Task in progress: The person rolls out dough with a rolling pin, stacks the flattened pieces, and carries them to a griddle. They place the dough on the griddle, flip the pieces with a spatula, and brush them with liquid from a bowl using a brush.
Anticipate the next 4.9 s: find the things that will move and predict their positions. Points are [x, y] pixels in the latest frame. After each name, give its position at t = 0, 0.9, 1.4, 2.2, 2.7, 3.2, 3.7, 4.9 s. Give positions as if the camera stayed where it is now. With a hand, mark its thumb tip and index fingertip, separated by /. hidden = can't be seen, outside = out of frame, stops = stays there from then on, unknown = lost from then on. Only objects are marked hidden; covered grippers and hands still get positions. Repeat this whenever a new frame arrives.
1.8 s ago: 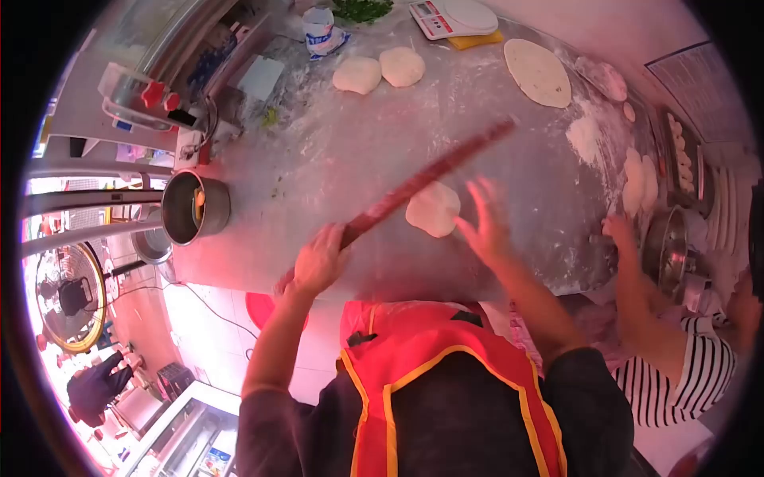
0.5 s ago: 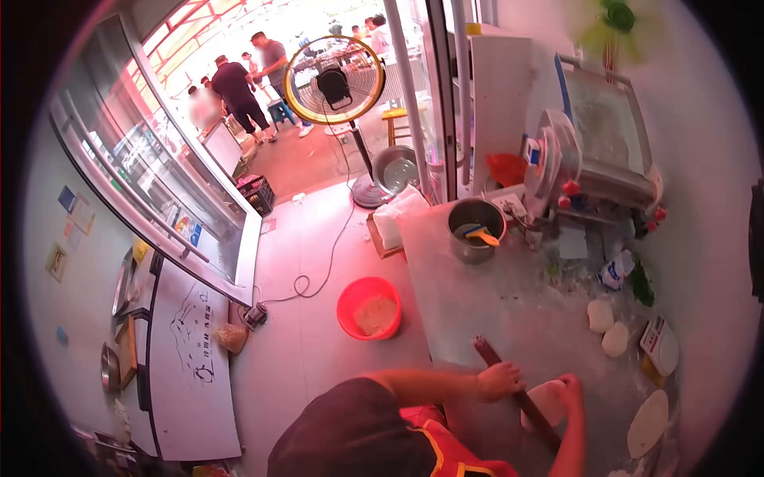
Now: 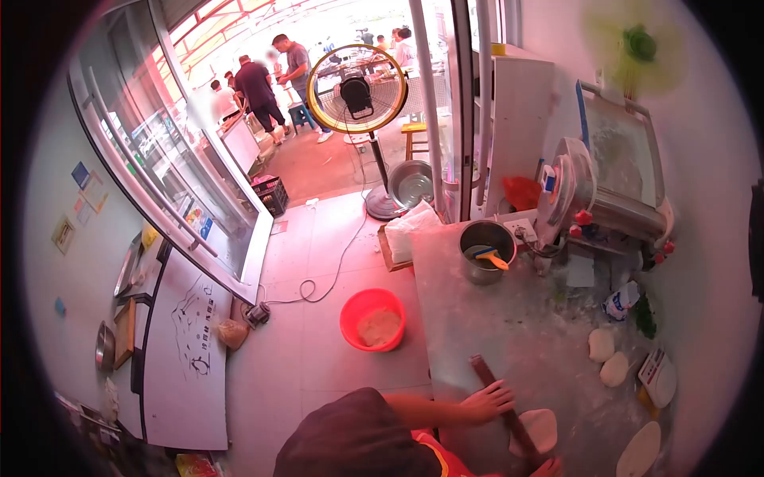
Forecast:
long wooden rolling pin: [509, 416] [537, 408] [516, 415] [553, 404] [529, 416] [511, 443] [498, 473] [496, 460]
herb-flecked dough piece: [534, 432] [534, 432] [540, 421] [545, 411] [545, 411] [572, 417] [553, 397] [548, 449]
left hand: [502, 415]/[513, 403] [546, 396]/[552, 369] [508, 414]/[515, 408] [553, 367]/[566, 346] [498, 396]/[515, 387] [478, 421]/[492, 416] [469, 436]/[483, 433] [476, 426]/[490, 426]
right hand: [543, 461]/[558, 456] [572, 440]/[590, 436] [554, 415]/[558, 411] [590, 417]/[608, 409] [556, 436]/[578, 427] [584, 418]/[590, 421] outside [532, 469]/[529, 469]

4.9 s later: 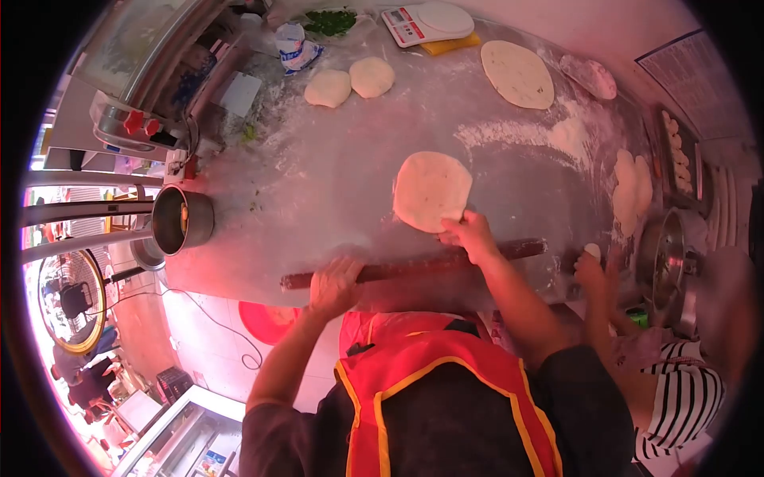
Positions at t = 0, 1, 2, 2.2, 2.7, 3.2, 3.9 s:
long wooden rolling pin: [414, 265] [415, 187] [392, 259] [381, 256] [384, 160] [381, 200] [364, 236]
herb-flecked dough piece: [432, 191] [429, 177] [369, 216] [387, 199] [403, 203] stops
left hand: [358, 282]/[362, 266] [373, 210]/[352, 176] [361, 279]/[361, 265] [348, 273]/[347, 256] [358, 124]/[340, 97] [348, 204]/[329, 174] [307, 272]/[298, 257]
right hand: [451, 216]/[453, 215] [482, 204]/[495, 176] [335, 211]/[334, 200] [396, 176]/[408, 170] [473, 138]/[483, 118] [461, 211]/[473, 183] [462, 178]/[481, 154]

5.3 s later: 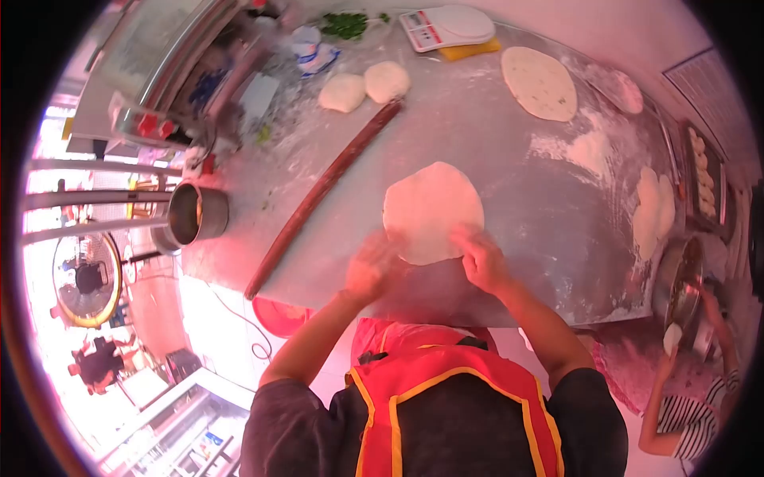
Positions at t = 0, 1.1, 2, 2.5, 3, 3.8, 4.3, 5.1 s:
long wooden rolling pin: [319, 191] [353, 260] [412, 262] [388, 257] [305, 214] [295, 228] [295, 228] [373, 271]
herb-flecked dough piece: [433, 213] [414, 208] [414, 208] [414, 208] [419, 208] [415, 185] [402, 202] [402, 202]
left hand: [395, 259]/[398, 235] [334, 330]/[324, 326] [381, 343]/[367, 345] [371, 345]/[361, 345] [290, 303]/[279, 300] [332, 182]/[334, 168] [341, 260]/[326, 244] [358, 293]/[337, 279]
right hand: [459, 250]/[455, 231] [367, 203]/[353, 179] [407, 229]/[393, 201] [402, 233]/[388, 206] [446, 186]/[457, 167] [462, 191]/[462, 183] [448, 198]/[454, 169] [455, 226]/[452, 198]

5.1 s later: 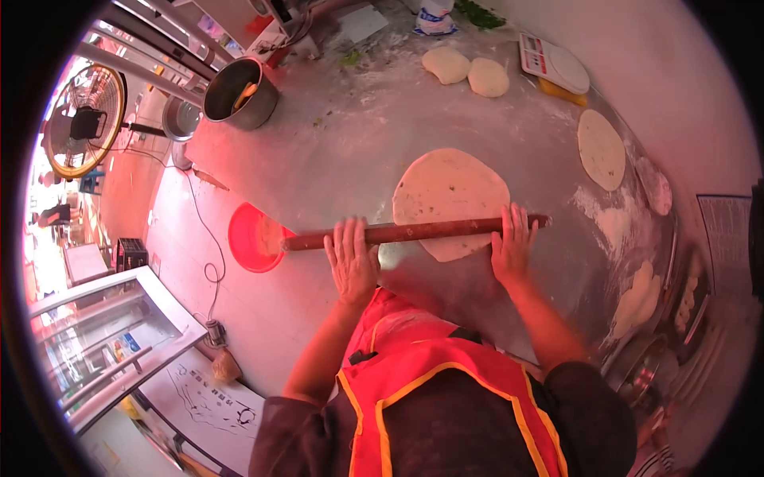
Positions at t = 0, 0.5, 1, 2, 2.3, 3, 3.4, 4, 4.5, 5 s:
long wooden rolling pin: [418, 231] [408, 165] [415, 141] [376, 218] [324, 193] [324, 143] stops
herb-flecked dough piece: [451, 204] [451, 204] [451, 204] [451, 204] [451, 204] [388, 218] [510, 125] [592, 143] stops
pale dough piece: [488, 78] [488, 78] [488, 78] [488, 78] [488, 78] [488, 78] [481, 78] [470, 80] [484, 110] [477, 203]
left hand: [376, 249]/[363, 226] [370, 177]/[362, 146] [382, 141]/[375, 111] [349, 281]/[332, 272] [310, 258]/[298, 254] [402, 215]/[401, 202] [573, 147]/[573, 143] [487, 74]/[483, 55] [522, 106]/[513, 89] [503, 199]/[497, 168]
right hand: [494, 228]/[505, 202] [500, 181]/[508, 157] [502, 154]/[510, 132] [393, 145]/[392, 117] [496, 152]/[510, 138] [399, 268]/[392, 255] [563, 275]/[566, 262] [553, 191]/[572, 179] [544, 163]/[551, 150] [526, 199]/[527, 185]

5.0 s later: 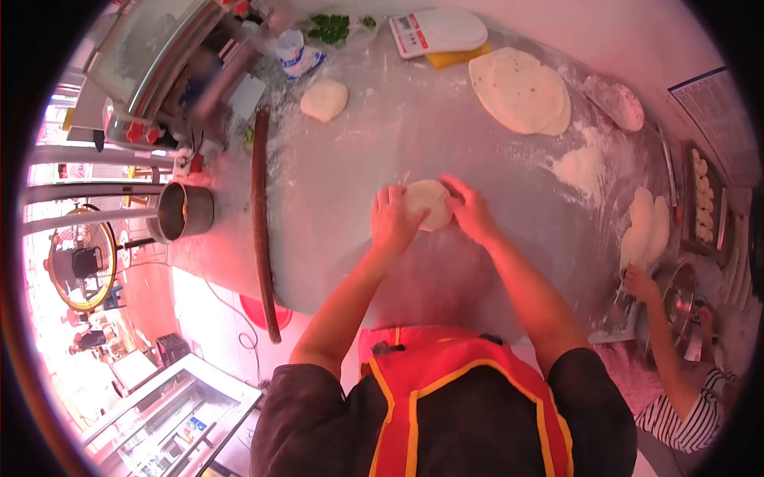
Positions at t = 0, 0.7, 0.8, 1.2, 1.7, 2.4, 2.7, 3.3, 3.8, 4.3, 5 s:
long wooden rolling pin: [260, 224] [260, 224] [260, 224] [260, 224] [260, 224] [275, 209] [394, 241] [417, 152] [406, 225] [412, 247] [421, 235]
pale dough piece: [427, 205] [380, 218] [361, 213] [392, 223] [420, 221] [436, 186] [432, 195] [432, 195] [423, 193] [431, 221] [431, 221]
left hand: [423, 208]/[404, 179] [408, 225]/[398, 201] [391, 217]/[378, 195] [385, 236]/[371, 215] [403, 233]/[394, 204] [275, 285]/[263, 279] [343, 270]/[340, 253] [371, 104]/[355, 81] [343, 246]/[343, 229] [356, 266]/[350, 243] [369, 238]/[362, 210]
right hand: [449, 196]/[449, 179] [571, 200]/[585, 191] [559, 187]/[577, 181] [452, 243]/[461, 215] [395, 230]/[402, 200] [406, 228]/[398, 203] [469, 248]/[468, 219] [489, 123]/[501, 100] [395, 184]/[394, 166] [473, 250]/[481, 231] [479, 244]/[495, 218]

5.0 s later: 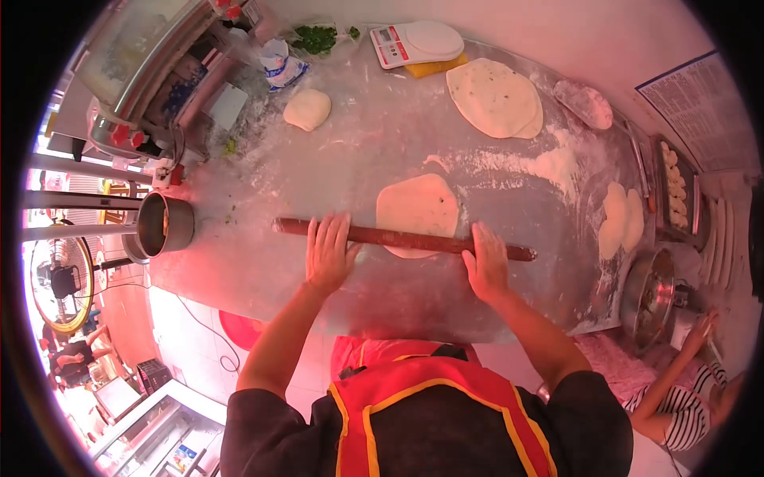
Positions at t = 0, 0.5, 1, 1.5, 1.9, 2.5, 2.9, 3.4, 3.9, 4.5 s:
long wooden rolling pin: [406, 240] [414, 278] [403, 292] [382, 285] [394, 210] [394, 189] [381, 247] [379, 257] [296, 215] [295, 194]
pale dough piece: [417, 216] [456, 180] [391, 245] [398, 224] [398, 224] [398, 224] [398, 224] [398, 224] [396, 229] [501, 193]
left hand: [356, 245]/[349, 217] [359, 301]/[358, 288] [353, 311]/[353, 297] [338, 292]/[326, 264] [352, 167]/[338, 140] [355, 151]/[340, 124] [334, 214]/[317, 188] [338, 252]/[324, 220] [277, 276]/[258, 265] [481, 180]/[476, 175]
right hand: [464, 244]/[479, 218] [466, 175]/[471, 156] [393, 238]/[405, 217] [467, 287]/[474, 268] [476, 183]/[489, 161] [469, 172]/[482, 147] [458, 231]/[469, 207] [451, 253]/[466, 224] [412, 195]/[418, 179] [534, 178]/[540, 167]

